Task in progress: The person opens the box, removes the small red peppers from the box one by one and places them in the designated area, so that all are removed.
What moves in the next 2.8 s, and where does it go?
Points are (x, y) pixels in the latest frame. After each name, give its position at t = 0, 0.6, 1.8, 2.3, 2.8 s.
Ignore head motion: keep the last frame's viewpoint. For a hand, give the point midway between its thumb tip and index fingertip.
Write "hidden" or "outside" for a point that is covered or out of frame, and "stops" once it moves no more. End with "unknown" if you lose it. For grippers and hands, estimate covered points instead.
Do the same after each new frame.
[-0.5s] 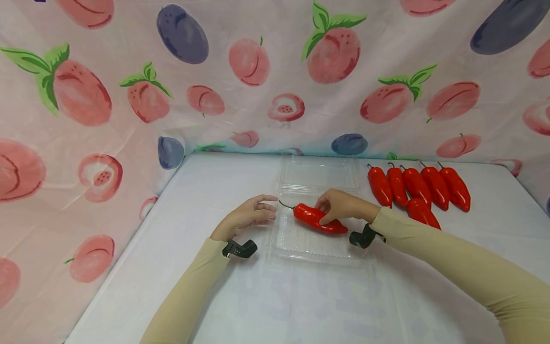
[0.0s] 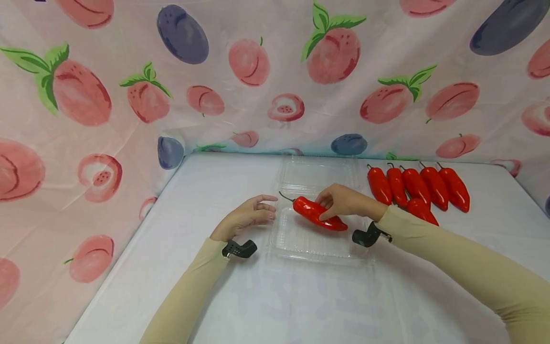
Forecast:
red pepper: (318, 214) (325, 205) (368, 194) (391, 197) (414, 197)
right hand: (319, 212) (326, 204) (371, 190) (392, 191) (419, 196)

